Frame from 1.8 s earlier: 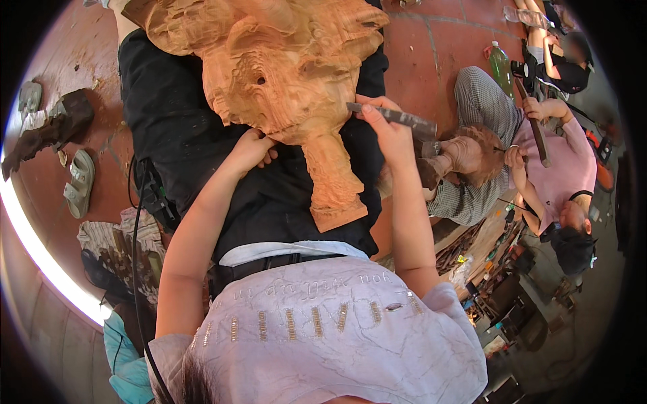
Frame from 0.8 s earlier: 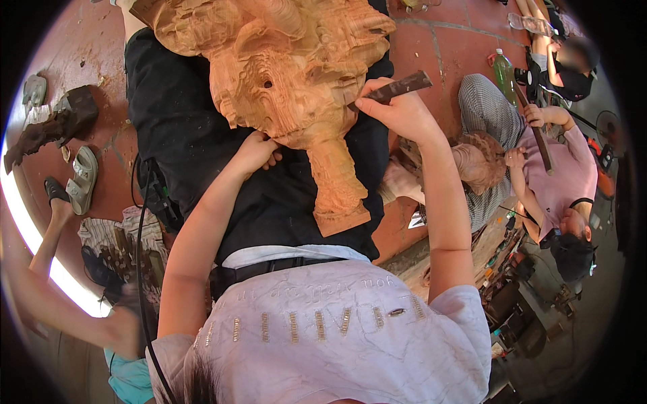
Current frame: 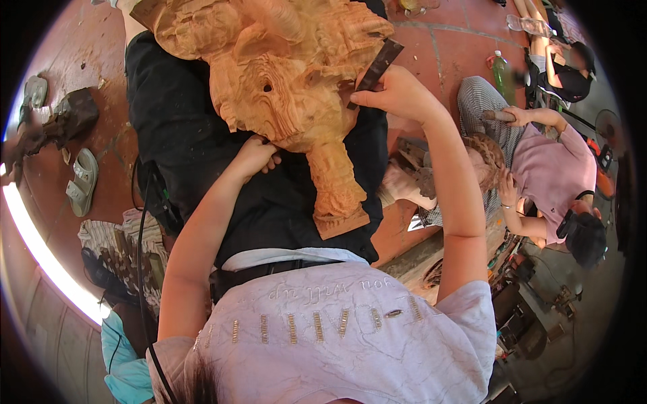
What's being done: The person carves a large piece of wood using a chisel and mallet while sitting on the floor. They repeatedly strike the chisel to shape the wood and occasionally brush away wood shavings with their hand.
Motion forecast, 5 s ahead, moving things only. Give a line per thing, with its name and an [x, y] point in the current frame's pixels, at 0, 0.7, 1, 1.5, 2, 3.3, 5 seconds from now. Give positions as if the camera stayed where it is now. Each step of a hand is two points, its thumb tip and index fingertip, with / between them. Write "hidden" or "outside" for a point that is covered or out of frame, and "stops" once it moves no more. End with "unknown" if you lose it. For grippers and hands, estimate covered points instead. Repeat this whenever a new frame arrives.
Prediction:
flat dark metal chisel blade: [375, 73] [375, 75] [369, 70] [373, 73] [377, 64] [371, 56] [377, 68]
left hand: [277, 142]/[279, 144] [285, 144]/[286, 147] [305, 187]/[302, 180] unknown
right hand: [356, 96]/[361, 89] [357, 96]/[356, 85] [353, 91]/[353, 80] [354, 94]/[355, 85] [359, 88]/[360, 81] [354, 83]/[360, 80] [353, 88]/[356, 82]

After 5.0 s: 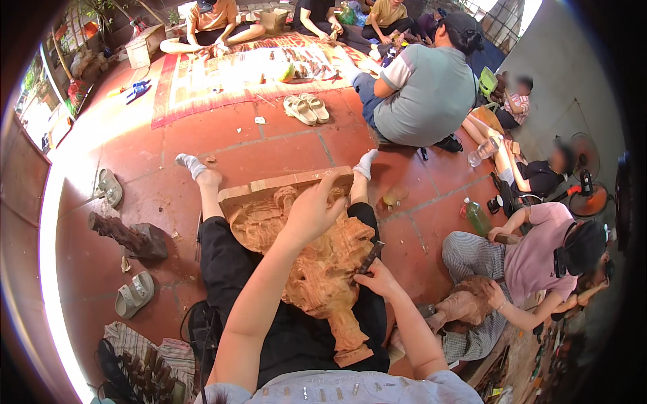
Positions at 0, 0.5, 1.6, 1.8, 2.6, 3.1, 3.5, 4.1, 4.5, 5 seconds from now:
left hand: [341, 200]/[335, 173] [322, 230]/[319, 219] [319, 227]/[315, 215] [322, 228]/[318, 217] stops

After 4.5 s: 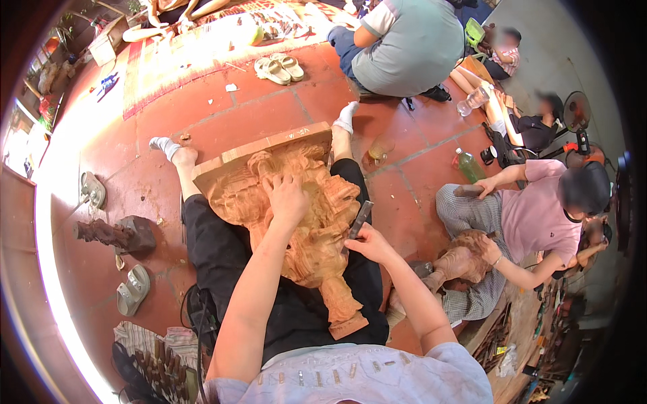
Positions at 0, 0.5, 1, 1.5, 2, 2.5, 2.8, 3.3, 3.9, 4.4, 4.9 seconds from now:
flat dark metal chisel blade: [358, 222] [359, 216] [356, 220] [356, 211] [382, 236] [367, 217] [368, 219] [364, 229] [369, 225] [360, 229] [366, 221]
right hand: [345, 239]/[348, 239] [345, 236]/[357, 238] [345, 242]/[352, 239] [344, 232]/[348, 229] [360, 232]/[360, 234] [349, 231]/[353, 235] [348, 231]/[350, 234] [345, 239]/[349, 242] [351, 236]/[354, 239] [345, 239]/[351, 241] [347, 233]/[351, 235]

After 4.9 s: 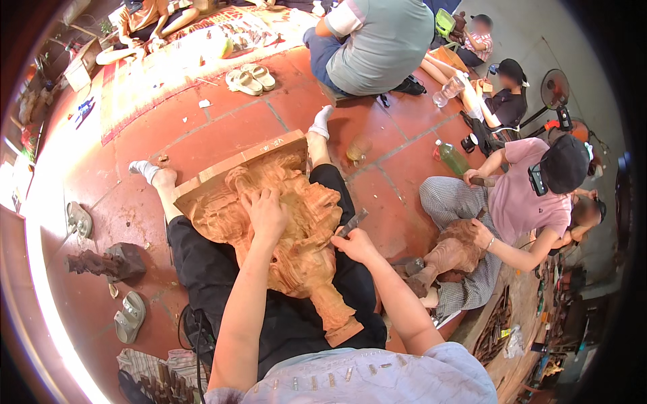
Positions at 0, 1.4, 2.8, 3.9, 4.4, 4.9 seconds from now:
flat dark metal chisel blade: [350, 226] [345, 230] [344, 228] [356, 225] [346, 229] [371, 220]
right hand: [332, 240]/[336, 242] [330, 244]/[334, 244] [329, 240]/[334, 240] [336, 236]/[338, 239] [330, 243]/[334, 242] [352, 226]/[352, 230]

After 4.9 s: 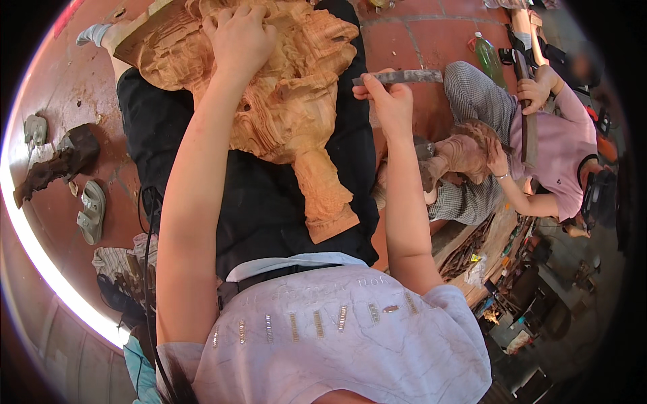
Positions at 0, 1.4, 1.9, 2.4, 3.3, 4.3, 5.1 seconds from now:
flat dark metal chisel blade: [397, 77] [365, 64] [368, 58] [356, 58] [369, 68] [369, 74] [364, 55]
right hand: [367, 76]/[366, 82] [335, 69]/[334, 73] [335, 62]/[335, 66] [325, 69]/[324, 72] [339, 71]/[339, 75] [341, 73]/[338, 75] [334, 66]/[335, 70]

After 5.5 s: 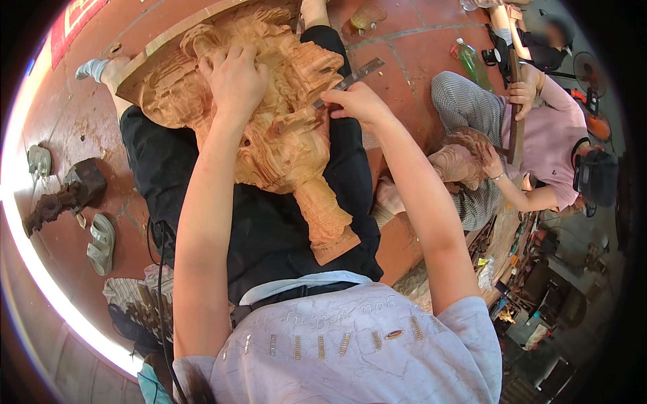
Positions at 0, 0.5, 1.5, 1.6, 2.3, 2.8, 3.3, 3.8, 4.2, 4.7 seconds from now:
flat dark metal chisel blade: [349, 81] [352, 86] [349, 98] [354, 94] [357, 106] [351, 110] [358, 109] [350, 117] [355, 116] [352, 121]
right hand: [322, 94]/[322, 99] [323, 98]/[322, 101] [321, 106]/[320, 108] [325, 101]/[324, 104] [328, 106]/[327, 108] [325, 110]/[324, 113] [328, 106]/[329, 112] [323, 114]/[325, 111] [326, 111]/[325, 108] [326, 115]/[325, 113]

